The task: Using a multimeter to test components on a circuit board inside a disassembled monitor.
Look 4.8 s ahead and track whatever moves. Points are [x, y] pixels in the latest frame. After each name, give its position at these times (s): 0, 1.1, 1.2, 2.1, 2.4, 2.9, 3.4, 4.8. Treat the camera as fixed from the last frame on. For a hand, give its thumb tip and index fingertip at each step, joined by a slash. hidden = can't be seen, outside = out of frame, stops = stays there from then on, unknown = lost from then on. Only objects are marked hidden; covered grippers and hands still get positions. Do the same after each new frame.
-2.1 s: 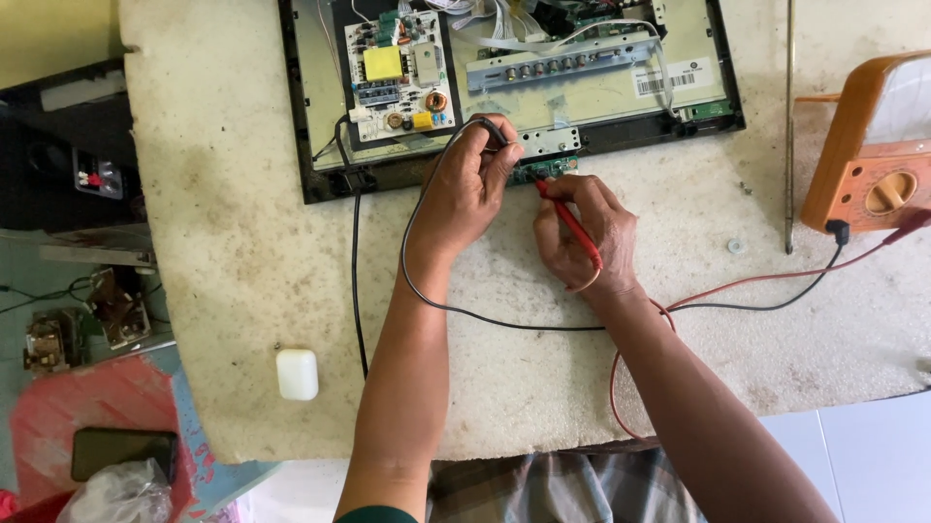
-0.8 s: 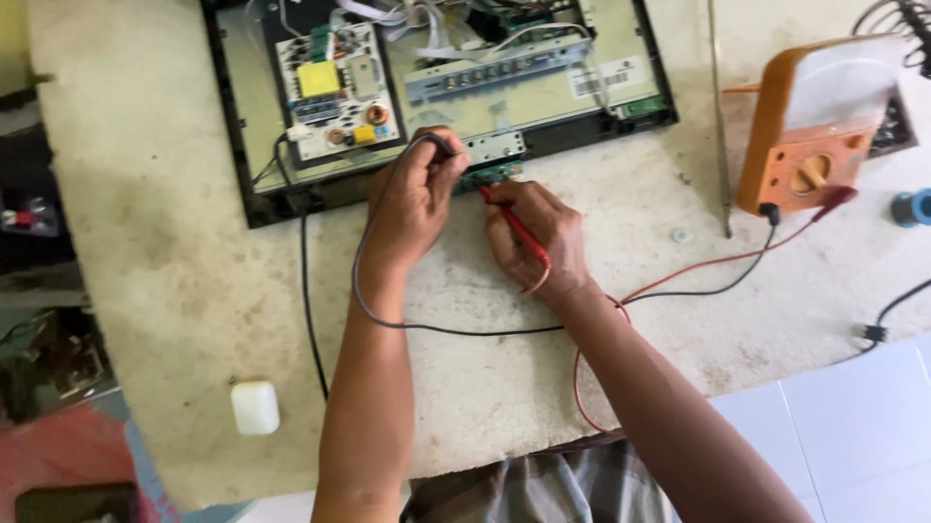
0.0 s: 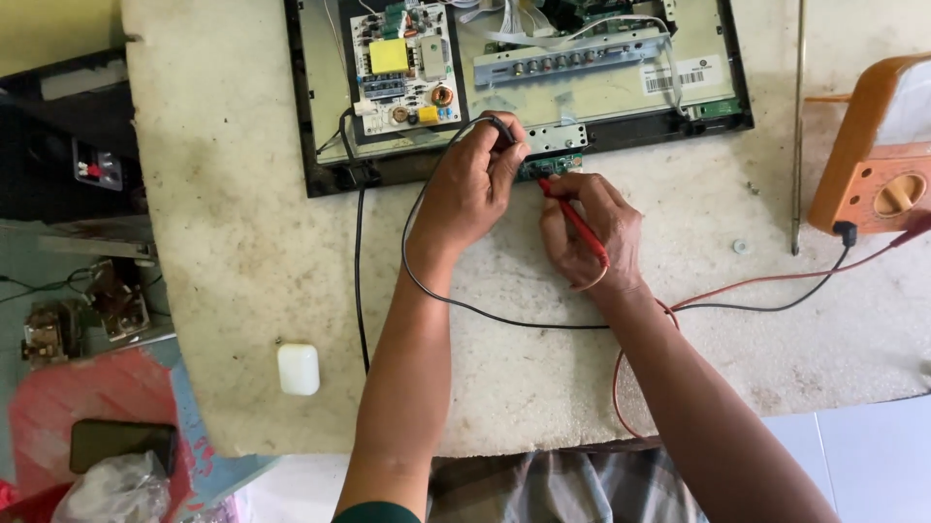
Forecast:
red multimeter probe: [576, 219] [575, 221] [576, 221] [683, 157] [685, 150] [606, 216] [595, 220] [590, 217]
right hand: [554, 201]/[553, 192] [553, 203]/[550, 193] [553, 203]/[549, 194] [644, 142]/[654, 122] [638, 146]/[640, 130] [564, 212]/[573, 196] [557, 209]/[571, 201] [555, 206]/[562, 195]

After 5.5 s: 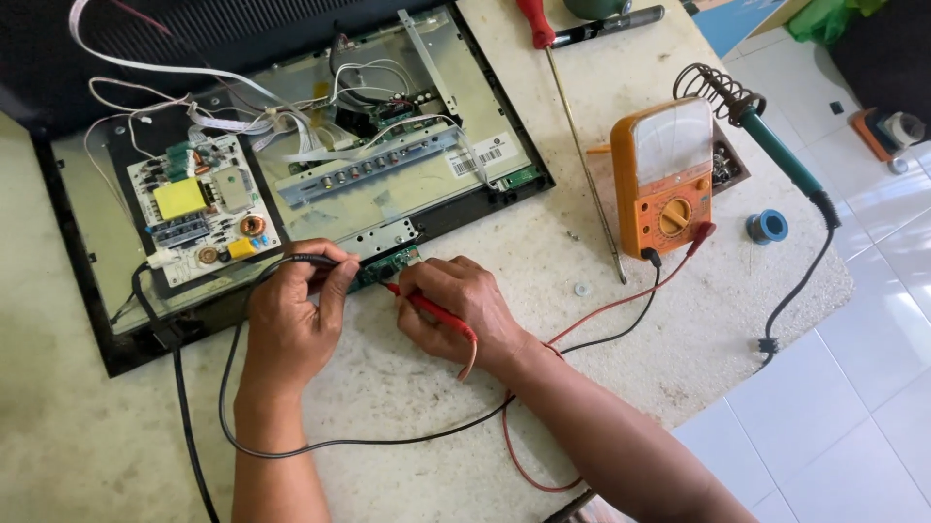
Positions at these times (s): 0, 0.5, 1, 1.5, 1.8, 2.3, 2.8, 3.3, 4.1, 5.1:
red multimeter probe: [432, 308] [433, 307] [438, 305] [435, 306] [435, 305] [433, 309] [432, 308] [434, 305] [438, 304] [478, 275]
black multimeter probe: [320, 261] [316, 260] [313, 260] [318, 267] [317, 281] [330, 281] [314, 285] [308, 279] [309, 278] [320, 273]
left hand: [351, 261]/[344, 260] [348, 262]/[342, 257] [337, 260]/[340, 263] [349, 265]/[342, 267] [359, 275]/[342, 274] [364, 274]/[344, 277] [365, 275]/[345, 282] [347, 276]/[331, 277] [352, 276]/[335, 274] [350, 269]/[344, 250]
right hand: [395, 307]/[398, 296] [397, 313]/[399, 296] [400, 300]/[406, 292] [394, 302]/[402, 293] [397, 301]/[402, 293] [396, 308]/[397, 295] [395, 303]/[398, 294] [400, 301]/[403, 292] [396, 300]/[406, 292] [445, 272]/[443, 264]

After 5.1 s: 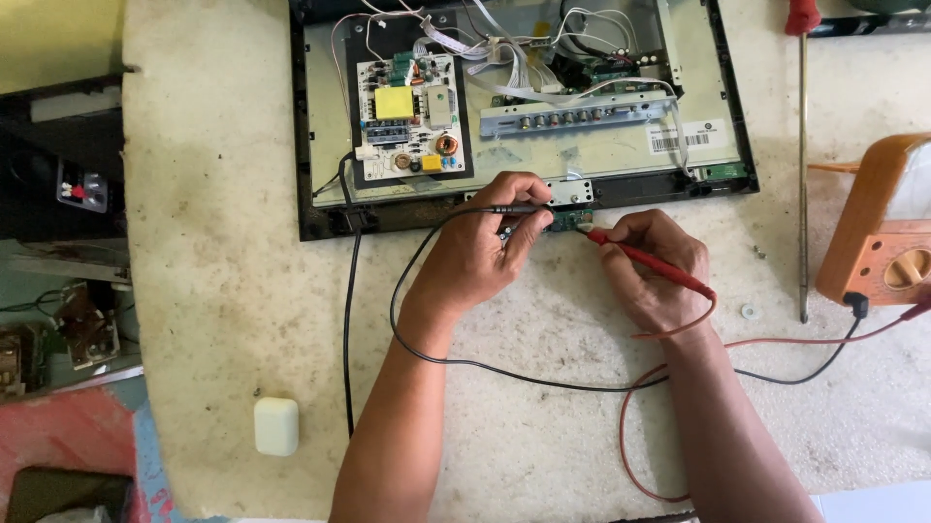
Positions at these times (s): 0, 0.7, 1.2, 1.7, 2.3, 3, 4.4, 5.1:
left hand: [544, 214]/[545, 194] [548, 216]/[547, 204] stops

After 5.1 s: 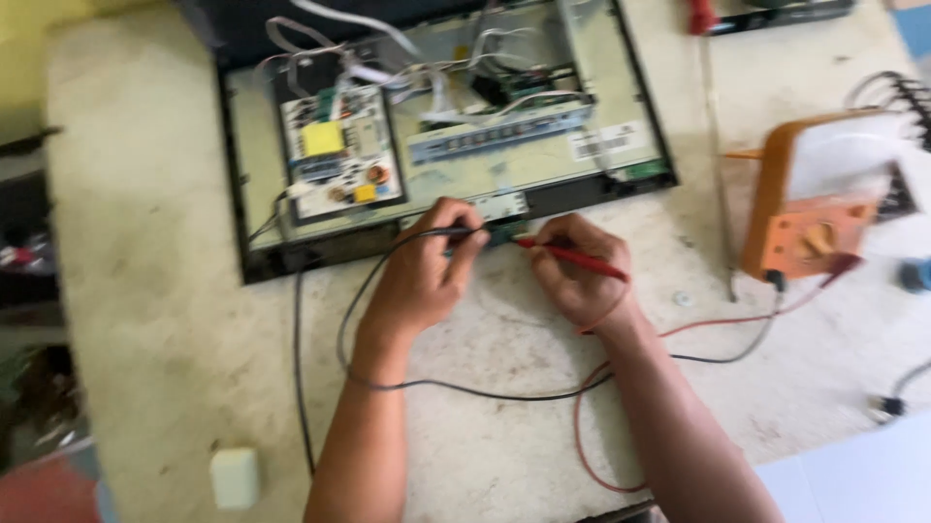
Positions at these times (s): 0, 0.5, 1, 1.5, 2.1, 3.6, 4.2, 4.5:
red multimeter probe: [575, 259] [569, 260] [601, 243] [596, 240] stops
right hand: [539, 251]/[539, 245] [533, 255]/[538, 242] [554, 233]/[560, 226] [552, 235]/[554, 227] stops

